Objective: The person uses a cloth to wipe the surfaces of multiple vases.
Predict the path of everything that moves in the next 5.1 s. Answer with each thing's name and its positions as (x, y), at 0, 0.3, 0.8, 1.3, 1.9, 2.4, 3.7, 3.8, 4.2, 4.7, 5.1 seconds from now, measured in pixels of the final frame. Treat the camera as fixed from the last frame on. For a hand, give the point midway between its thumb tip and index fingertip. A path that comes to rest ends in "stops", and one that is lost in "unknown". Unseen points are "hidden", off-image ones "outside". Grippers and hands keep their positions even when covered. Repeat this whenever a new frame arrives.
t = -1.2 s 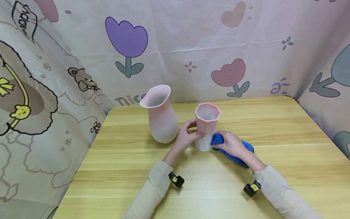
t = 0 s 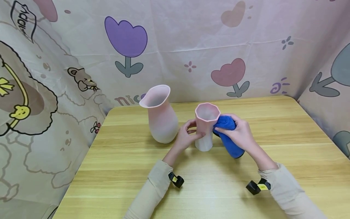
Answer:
blue cloth: (229, 135) (231, 131) (234, 129) (237, 132) (237, 134) (237, 136) (227, 131) (226, 132) (224, 139) (225, 141) (227, 145)
right hand: (216, 122) (220, 117) (226, 115) (230, 118) (229, 119) (229, 122) (217, 118) (216, 120) (212, 127) (212, 129) (211, 135)

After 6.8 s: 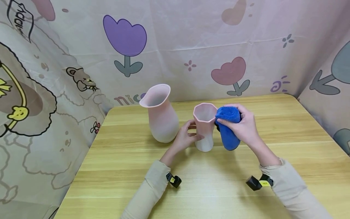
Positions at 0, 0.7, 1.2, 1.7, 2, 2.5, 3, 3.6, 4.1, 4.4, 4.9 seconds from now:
slim pink octagonal vase: (205, 127) (205, 127) (205, 127) (205, 127) (205, 127) (205, 127) (205, 127) (205, 127) (205, 126) (207, 124) (210, 119)
blue cloth: (228, 127) (226, 141) (228, 147) (231, 151) (229, 148) (227, 141) (229, 133) (231, 128) (236, 133) (238, 135) (238, 136)
left hand: (198, 129) (198, 129) (198, 129) (198, 129) (199, 129) (198, 129) (198, 129) (198, 129) (199, 129) (201, 126) (204, 120)
right hand: (219, 114) (213, 130) (211, 137) (211, 142) (212, 138) (213, 129) (216, 121) (224, 114) (230, 120) (231, 122) (232, 123)

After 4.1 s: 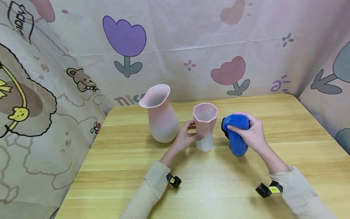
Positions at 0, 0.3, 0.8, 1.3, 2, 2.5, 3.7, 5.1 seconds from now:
slim pink octagonal vase: (205, 127) (207, 124) (210, 119) (212, 114) (214, 108) stops
left hand: (198, 129) (201, 126) (204, 120) (206, 116) (209, 110) (206, 109) (160, 122) (155, 124)

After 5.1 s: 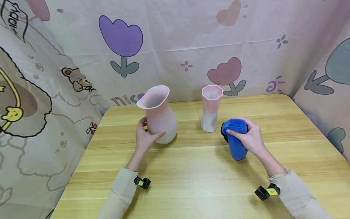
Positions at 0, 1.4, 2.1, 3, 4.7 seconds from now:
wide pink vase with flared rim: (160, 117) (185, 127) (190, 129) (190, 129) hidden
blue cloth: (235, 137) (228, 140) (225, 139) (214, 131) (212, 133)
left hand: (152, 124) (175, 133) (179, 136) (179, 136) unknown
right hand: (228, 124) (220, 127) (216, 129) (205, 119) (203, 124)

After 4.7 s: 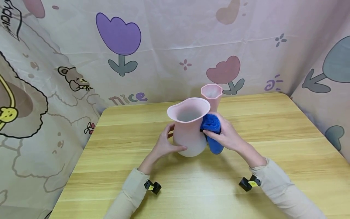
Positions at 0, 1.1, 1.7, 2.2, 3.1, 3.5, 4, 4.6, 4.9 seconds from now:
blue cloth: (212, 132) (215, 142) (216, 146) (215, 146) (214, 129) (214, 130) (216, 142) (220, 149) (223, 153)
right hand: (203, 123) (205, 133) (205, 135) (205, 134) (204, 117) (203, 118) (205, 130) (205, 137) (205, 142)

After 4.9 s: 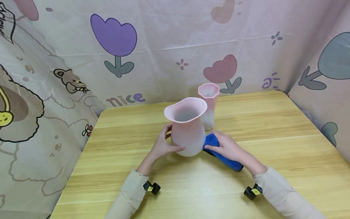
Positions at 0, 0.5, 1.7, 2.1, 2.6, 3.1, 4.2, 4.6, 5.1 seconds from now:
blue cloth: (221, 153) (221, 153) (216, 131) (223, 134) (225, 136) (226, 138) (219, 129) (212, 128) (214, 138)
right hand: (203, 142) (202, 141) (207, 119) (214, 121) (217, 122) (218, 124) (210, 117) (200, 116) (200, 127)

